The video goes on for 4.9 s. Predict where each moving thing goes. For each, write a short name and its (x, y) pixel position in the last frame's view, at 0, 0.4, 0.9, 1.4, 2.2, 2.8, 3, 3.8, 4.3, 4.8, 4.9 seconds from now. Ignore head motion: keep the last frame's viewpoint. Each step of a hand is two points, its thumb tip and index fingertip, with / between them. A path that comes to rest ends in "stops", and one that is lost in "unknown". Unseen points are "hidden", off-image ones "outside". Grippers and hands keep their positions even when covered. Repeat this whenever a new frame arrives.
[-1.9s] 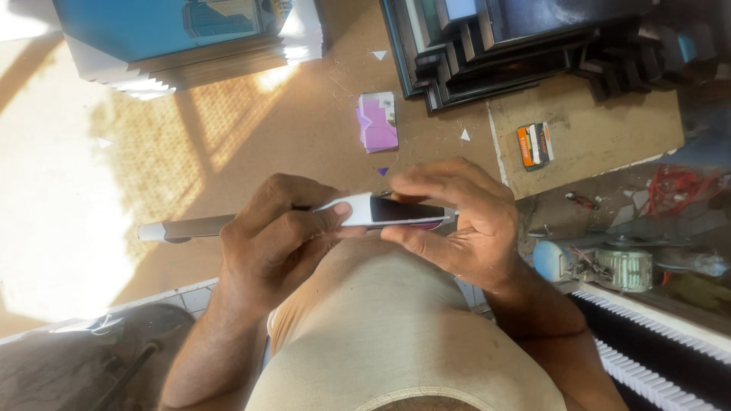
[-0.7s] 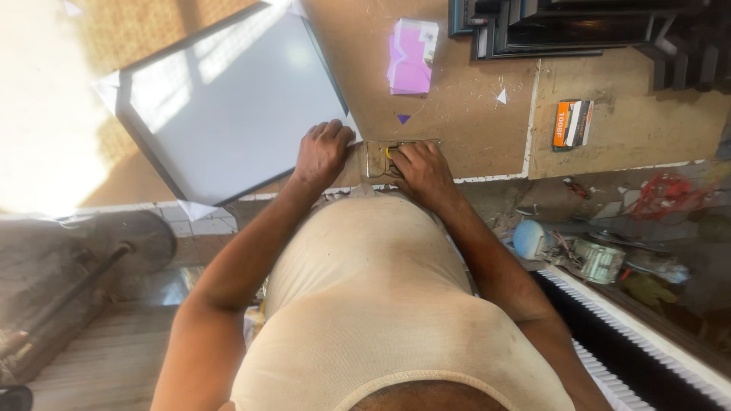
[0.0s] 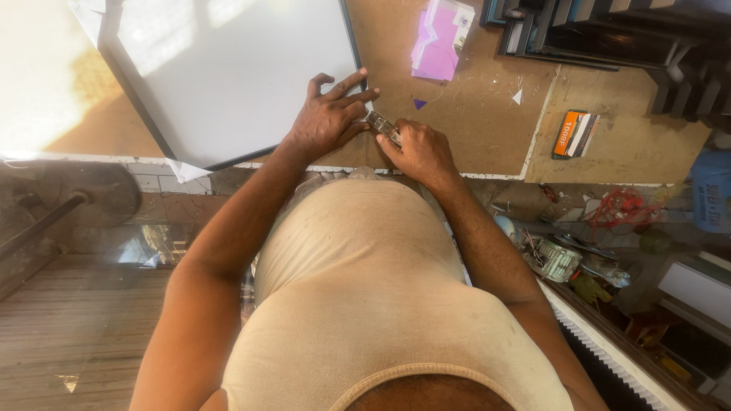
framed picture of brown running horses: (234, 63) (234, 63) (194, 56) (86, 166) outside outside outside hidden hidden hidden hidden
framed picture of white horses on dark background: outside outside outside outside outside outside outside outside outside outside (331, 65)
metal staple gun with yellow trim: (386, 129) (388, 128) (411, 128) (451, 129) stops
white and purple paper corner protector: (368, 110) (371, 107) (335, 98) (351, 134) hidden hidden hidden hidden hidden hidden hidden
left hand: (372, 130)/(358, 121) (373, 129)/(361, 120) (304, 127)/(297, 112) (275, 136)/(256, 119) outside outside outside outside outside (181, 66)/outside (174, 116)/(139, 60)
right hand: (381, 140)/(399, 141) (377, 136)/(397, 141) (391, 142)/(418, 131) (364, 135)/(381, 91) outside outside outside (421, 148)/(437, 136) (475, 192)/(492, 181) (447, 107)/(465, 83) (429, 63)/(452, 28)

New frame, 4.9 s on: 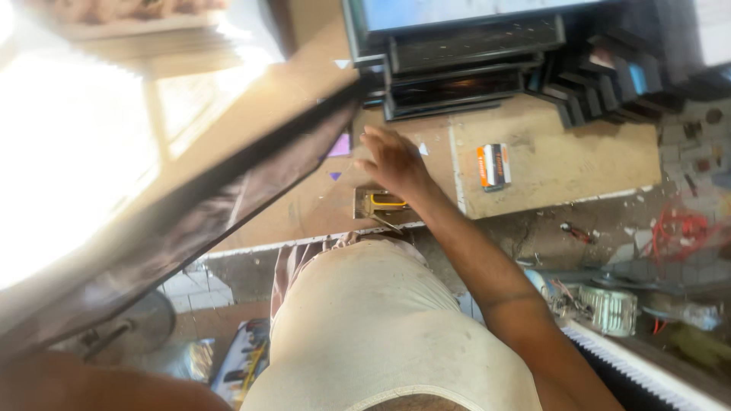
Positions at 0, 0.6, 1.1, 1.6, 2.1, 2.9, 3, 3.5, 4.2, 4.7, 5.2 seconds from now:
framed picture of white horses on dark background: (188, 217) (220, 226) (169, 250) (181, 253) (204, 256) (208, 232) (212, 220) (231, 210) (234, 216) (228, 207) (187, 290)
metal staple gun with yellow trim: (382, 204) (382, 204) (382, 204) (382, 204) (376, 207) (368, 210) (369, 209) (354, 212) (334, 217) (359, 212) (359, 212)
white and purple paper corner protector: hidden (334, 123) (360, 179) (301, 233) (309, 265) (304, 225) (321, 214) (326, 201) (327, 201) (329, 207) (307, 225)
left hand: (117, 265)/(94, 242) (175, 243)/(162, 224) (293, 253)/(255, 203) (277, 248)/(226, 237) (303, 285)/(279, 267) (311, 246)/(302, 238) (329, 223)/(319, 219) (337, 218)/(329, 210) (337, 221)/(329, 210) (250, 288)/(247, 284) (175, 317)/(140, 306)
right hand: (355, 161)/(363, 133) (344, 131)/(346, 137) (375, 211)/(384, 180) (332, 231)/(335, 209) (324, 245)/(321, 246) (365, 236)/(370, 205) (372, 232)/(376, 206) (361, 217)/(380, 210) (342, 224)/(364, 214) (338, 167)/(343, 142) (356, 133)/(357, 132)

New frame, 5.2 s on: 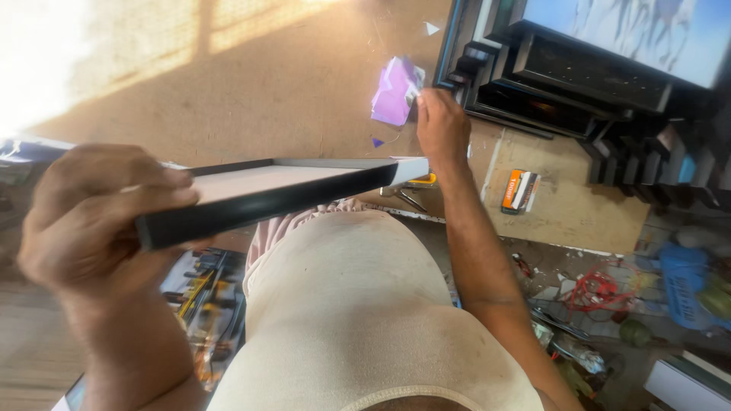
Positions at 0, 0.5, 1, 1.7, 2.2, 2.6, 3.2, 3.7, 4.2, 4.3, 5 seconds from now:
framed picture of white horses on dark background: (280, 192) (252, 140) (272, 158) (282, 171) (240, 119) (233, 108) (241, 117) (245, 111) (244, 109) (244, 110) (196, 119)
metal staple gun with yellow trim: (418, 182) hidden hidden hidden (434, 169) (420, 175) (368, 162) (365, 161) (390, 164) stops
white and purple paper corner protector: (409, 170) hidden hidden hidden (395, 86) (314, 29) (327, 33) (337, 37) (326, 33) (326, 29) hidden
white and purple paper corner protector: (400, 89) (475, 173) (404, 194) (388, 227) (356, 160) (353, 148) (363, 154) (363, 154) (357, 156) (362, 152) hidden
white and purple paper corner protector: hidden hidden hidden hidden hidden hidden hidden hidden hidden (419, 96) (496, 104)
left hand: (217, 218)/(185, 190) (384, 203)/(379, 121) (390, 195)/(369, 173) (371, 248)/(371, 199) (337, 197)/(336, 161) (354, 165)/(349, 157) (363, 170)/(351, 162) (359, 172)/(356, 157) (189, 200)/(190, 196) (192, 203)/(192, 200) (334, 153)/(306, 76)
right hand: (421, 96)/(421, 96) (489, 210)/(515, 175) (437, 200)/(459, 186) (393, 193)/(389, 220) (418, 177)/(433, 161) (411, 203)/(415, 187) (376, 182)/(390, 177) (368, 179)/(389, 182) (404, 134)/(419, 114) (408, 131)/(418, 116) (482, 163)/(499, 123)

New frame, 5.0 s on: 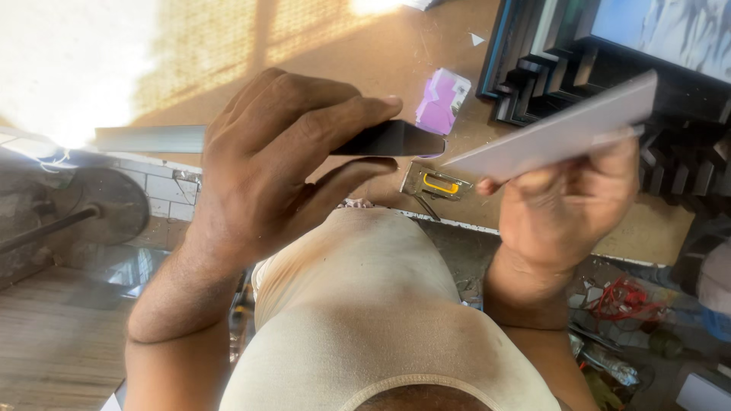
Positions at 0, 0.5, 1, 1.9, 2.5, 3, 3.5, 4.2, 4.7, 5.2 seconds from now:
framed picture of white horses on dark background: (268, 140) (266, 133) (279, 150) (252, 104) (256, 109) (260, 114) (259, 91) (304, 190) (279, 147) (255, 148)
metal staple gun with yellow trim: (436, 184) (436, 184) (428, 180) (422, 178) (392, 175) (375, 172) (424, 176) stops
white and purple paper corner protector: hidden hidden hidden hidden hidden hidden (171, 38) hidden hidden (101, 131)
white and purple paper corner protector: (554, 131) (425, 163) (403, 191) (348, 157) (359, 151) (357, 154) (359, 155) (444, 188) hidden hidden
white and purple paper corner protector: hidden hidden hidden hidden hidden hidden hidden (441, 92) (509, 98) (404, 173)
left hand: (395, 176)/(381, 103) (410, 171)/(395, 128) (402, 207)/(382, 184) (345, 180)/(334, 165) (361, 173)/(352, 162) (363, 175)/(349, 167) (273, 209)/(260, 197) (232, 227)/(208, 189) (382, 186)/(375, 118) (374, 187)/(345, 134)
right hand: (535, 189)/(554, 149) (427, 170)/(452, 148) (440, 192)/(432, 170) (403, 201)/(422, 173) (387, 184)/(403, 182) (365, 181)/(388, 180) (406, 178)/(425, 179) (434, 115)/(441, 108) (535, 136)/(537, 120) (425, 181)/(446, 158)

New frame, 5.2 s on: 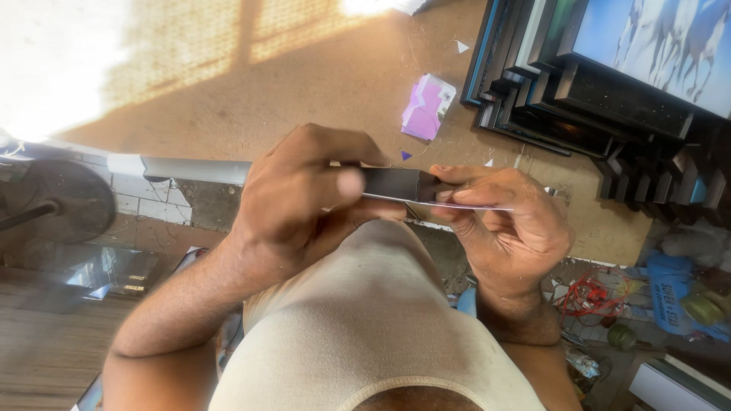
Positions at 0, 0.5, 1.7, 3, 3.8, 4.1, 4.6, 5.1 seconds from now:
framed picture of white horses on dark background: (280, 177) (327, 203) (267, 106) (260, 108) (349, 39) outside outside outside
metal staple gun with yellow trim: (420, 183) (420, 183) (403, 185) (429, 187) (428, 155) (428, 141) stops
white and purple paper corner protector: (126, 166) (140, 165) (201, 199) (178, 188) outside outside hidden hidden
white and purple paper corner protector: hidden hidden (156, 60) (139, 48) (143, 2) outside outside outside
white and purple paper corner protector: hidden hidden (347, 27) (342, 29) (399, 21) (439, 16) outside outside
white and purple paper corner protector: (428, 203) (401, 236) (369, 151) (349, 153) (500, 57) outside hidden hidden
left hand: (400, 218)/(379, 171) (393, 255)/(388, 227) (369, 169)/(364, 160) (313, 167)/(313, 163) (195, 47)/outside outside outside outside
right hand: (444, 207)/(465, 186) (423, 255)/(431, 219) (401, 197)/(413, 189) (414, 197)/(434, 187) (436, 149)/(445, 124) outside outside outside

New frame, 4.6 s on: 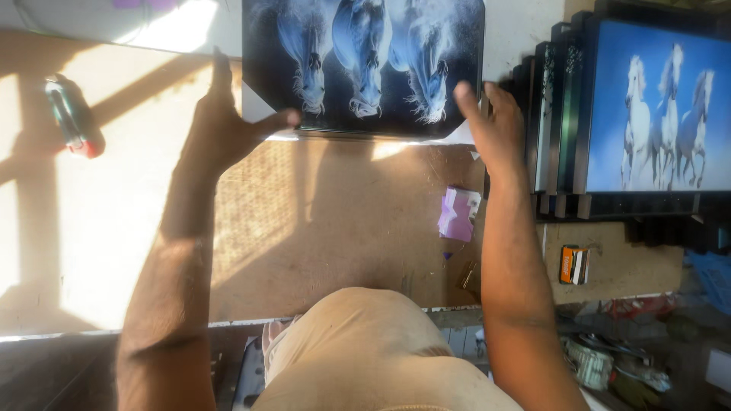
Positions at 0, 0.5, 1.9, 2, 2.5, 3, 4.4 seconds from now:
framed picture of white horses on dark background: (363, 51) (378, 93) (337, 104) (337, 104) hidden hidden hidden
framed picture of white horses on blue background: (660, 108) (660, 108) (534, 203) (533, 214) (345, 381) (371, 410) (315, 354)
white and purple paper corner protector: (258, 108) (267, 128) (205, 121) (205, 121) hidden hidden hidden
white and purple paper corner protector: (463, 134) (471, 156) (443, 170) (443, 170) hidden hidden hidden
white and purple paper corner protector: hidden hidden hidden hidden hidden (433, 246) outside
left hand: (302, 115)/(223, 37) (272, 148)/(249, 109) (349, 321)/(349, 315) (349, 313)/(352, 303) outside/(304, 392) outside outside
right hand: (457, 87)/(485, 79) (434, 173)/(476, 140) (567, 316)/(553, 303) (574, 322)/(558, 309) outside (423, 276)/(434, 254) outside

